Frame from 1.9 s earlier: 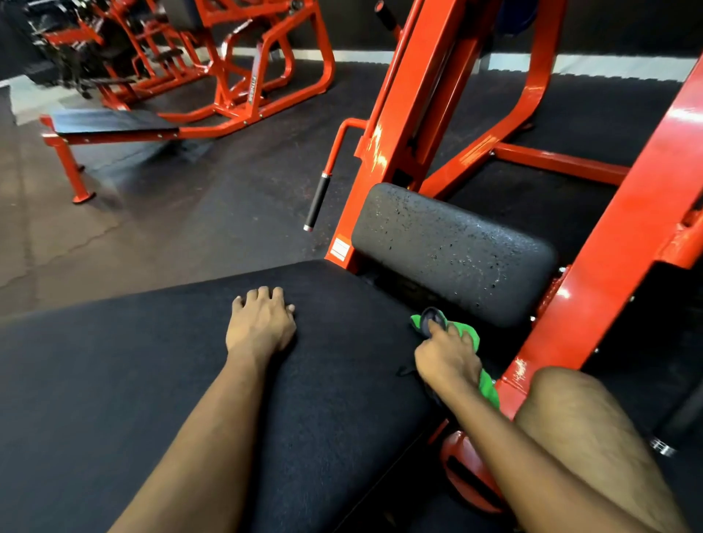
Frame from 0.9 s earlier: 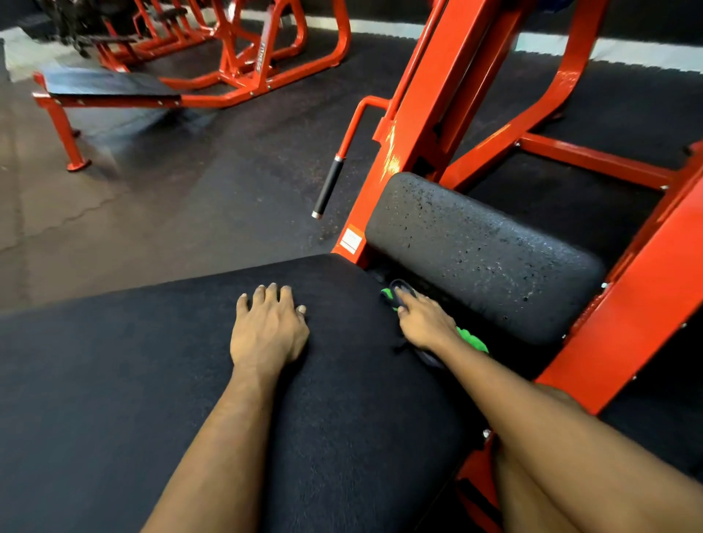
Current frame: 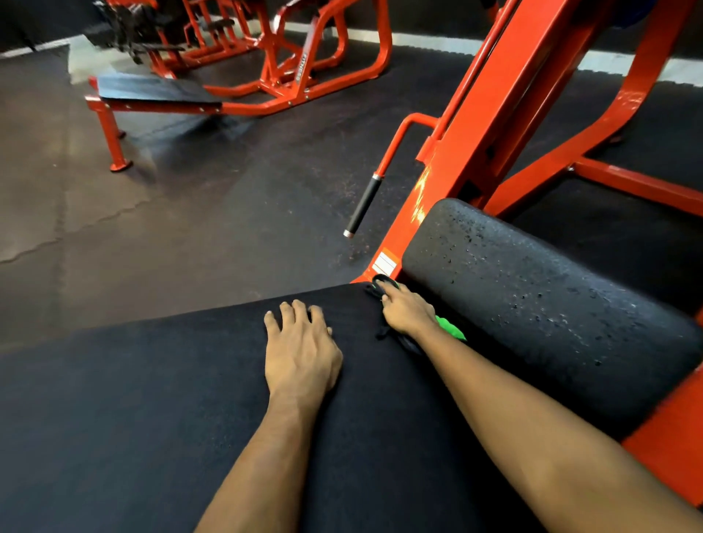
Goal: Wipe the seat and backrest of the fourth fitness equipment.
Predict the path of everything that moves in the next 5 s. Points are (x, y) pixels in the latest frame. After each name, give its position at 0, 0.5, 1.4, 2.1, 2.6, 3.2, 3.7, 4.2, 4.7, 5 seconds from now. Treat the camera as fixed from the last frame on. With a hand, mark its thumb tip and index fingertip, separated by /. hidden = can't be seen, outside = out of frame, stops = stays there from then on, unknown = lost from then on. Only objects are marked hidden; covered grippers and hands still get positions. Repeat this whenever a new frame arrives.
green and dark grey cleaning cloth: (415, 315) (418, 324) (385, 297) (433, 340) (433, 343) (556, 474) (552, 498) (570, 514) outside outside
left hand: (324, 326)/(311, 313) (322, 323)/(311, 307) (320, 324)/(311, 302) (320, 325)/(311, 304) (321, 329)/(311, 309) (350, 359)/(346, 348) (413, 517)/(401, 462) (414, 513)/(408, 469) outside outside
right hand: (385, 297)/(377, 280) (381, 296)/(374, 283) (366, 285)/(370, 295) (404, 302)/(406, 308) (407, 312)/(411, 322) (542, 416)/(535, 425) (553, 459)/(563, 445) (561, 491)/(571, 465) (522, 530)/(524, 495) outside

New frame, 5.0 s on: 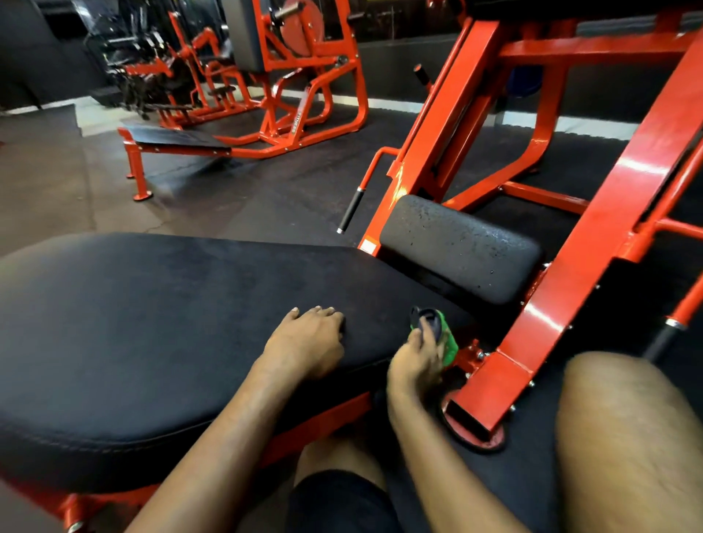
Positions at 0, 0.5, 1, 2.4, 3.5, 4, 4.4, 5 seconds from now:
green and dark grey cleaning cloth: (433, 343) (436, 321) (395, 331) (194, 396) outside outside outside (74, 398)
left hand: (334, 329)/(342, 317) (325, 322)/(338, 314) (168, 351)/(164, 337) outside outside outside outside outside
right hand: (415, 333)/(418, 321) (418, 310)/(414, 302) (370, 341)/(356, 319) (142, 474)/(59, 485) outside outside outside (24, 502)/outside

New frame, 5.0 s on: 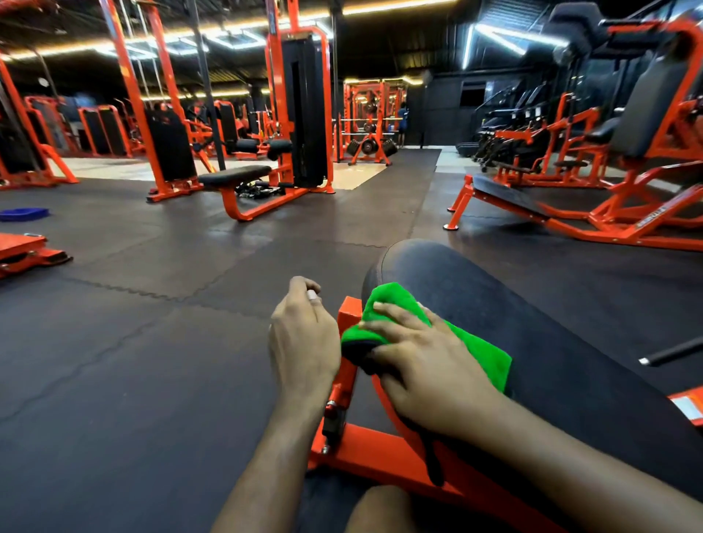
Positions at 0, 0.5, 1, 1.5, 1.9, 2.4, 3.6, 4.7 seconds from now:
green and dark grey cleaning cloth: (426, 343) (383, 276) (419, 249) (403, 249) (441, 249) (497, 285) (535, 332) (531, 369)
left hand: (305, 293)/(317, 289) (359, 262)/(360, 262) (389, 252)/(385, 257) (389, 251)/(382, 256) (395, 248)/(383, 255) (395, 246)/(380, 253) (409, 248)/(407, 251) (427, 259)/(422, 257)
right hand: (384, 375)/(358, 362) (370, 260)/(362, 266) (404, 238)/(405, 243) (389, 237)/(383, 243) (427, 237)/(429, 244) (482, 265)/(488, 277) (496, 313)/(484, 294) (483, 332)/(474, 304)

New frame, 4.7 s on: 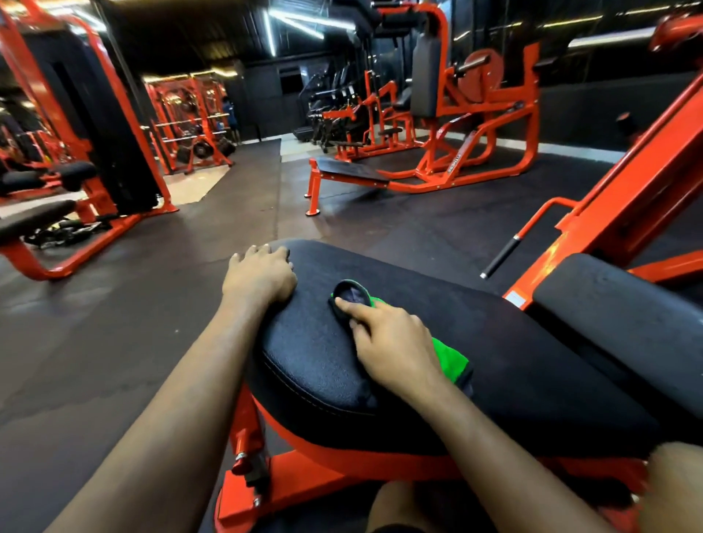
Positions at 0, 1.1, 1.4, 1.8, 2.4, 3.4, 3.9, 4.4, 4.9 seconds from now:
green and dark grey cleaning cloth: (406, 335) (516, 318) (480, 303) (473, 290) (446, 291) (493, 301) (518, 312) (536, 335) (566, 361)
left hand: (284, 262)/(280, 261) (404, 267)/(392, 271) (398, 263)/(392, 269) (397, 262)/(388, 268) (394, 261)/(381, 264) (395, 262)/(380, 267) (396, 261)/(381, 267) (395, 262)/(381, 267) (408, 264)/(393, 270)
right hand: (357, 319)/(340, 294) (499, 307)/(488, 295) (451, 291)/(438, 278) (444, 275)/(431, 270) (429, 277)/(425, 287) (478, 283)/(472, 291) (505, 296)/(509, 306) (523, 307)/(523, 314) (545, 330)/(552, 345)

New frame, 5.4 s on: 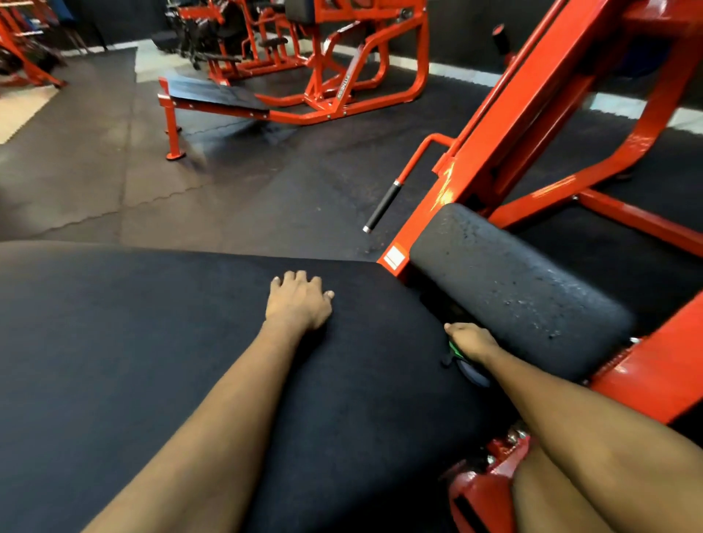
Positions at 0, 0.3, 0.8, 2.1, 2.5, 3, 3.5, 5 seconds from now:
green and dark grey cleaning cloth: (464, 359) (500, 408) (471, 429) (521, 380) (514, 357) (535, 360) (576, 317) (564, 317)
left hand: (331, 292)/(315, 290) (375, 322)/(356, 316) (363, 333)/(363, 332) (512, 316)/(509, 301) (538, 286)/(529, 290) (536, 296)/(547, 290) (651, 323)/(618, 277) (614, 296)/(582, 273)
right hand: (449, 327)/(449, 334) (485, 360)/(484, 367) (419, 394)/(422, 383) (544, 331)/(548, 322) (576, 337)/(571, 329) (592, 350)/(610, 351) (691, 312)/outside (688, 313)/outside

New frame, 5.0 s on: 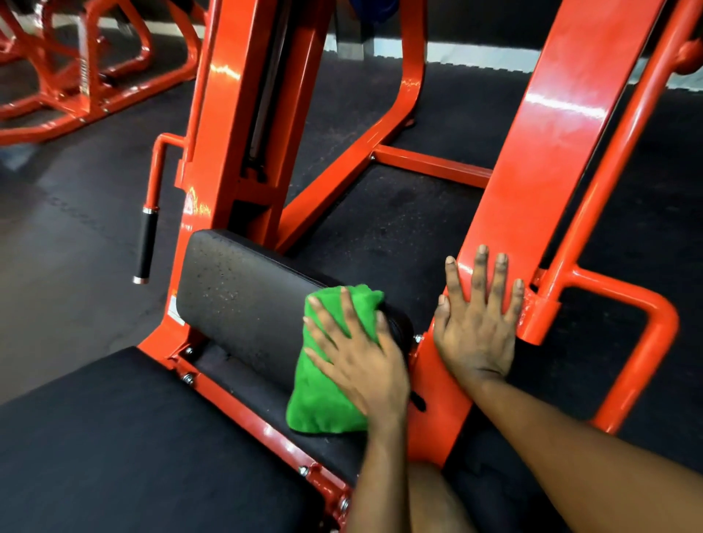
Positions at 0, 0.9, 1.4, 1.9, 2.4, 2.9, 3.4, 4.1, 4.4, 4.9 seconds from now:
green and dark grey cleaning cloth: (335, 360) (289, 347) (337, 365) (337, 371) (321, 320) (342, 355) (319, 355) (276, 312) (259, 294) (224, 272)
left hand: (377, 313)/(343, 291) (257, 312)/(238, 311) (350, 316)/(338, 305) (353, 315)/(328, 292) (333, 262)/(314, 247) (361, 294)/(346, 274) (346, 309)/(325, 285) (281, 263)/(262, 246) (261, 247)/(248, 232) (222, 226)/(220, 228)
right hand: (449, 300)/(461, 258) (451, 300)/(462, 258) (452, 301)/(463, 259) (450, 300)/(462, 258) (450, 299)/(462, 258) (452, 300)/(462, 258) (449, 300)/(459, 258) (358, 275)/(364, 283) (343, 268)/(354, 285) (322, 259)/(330, 284)

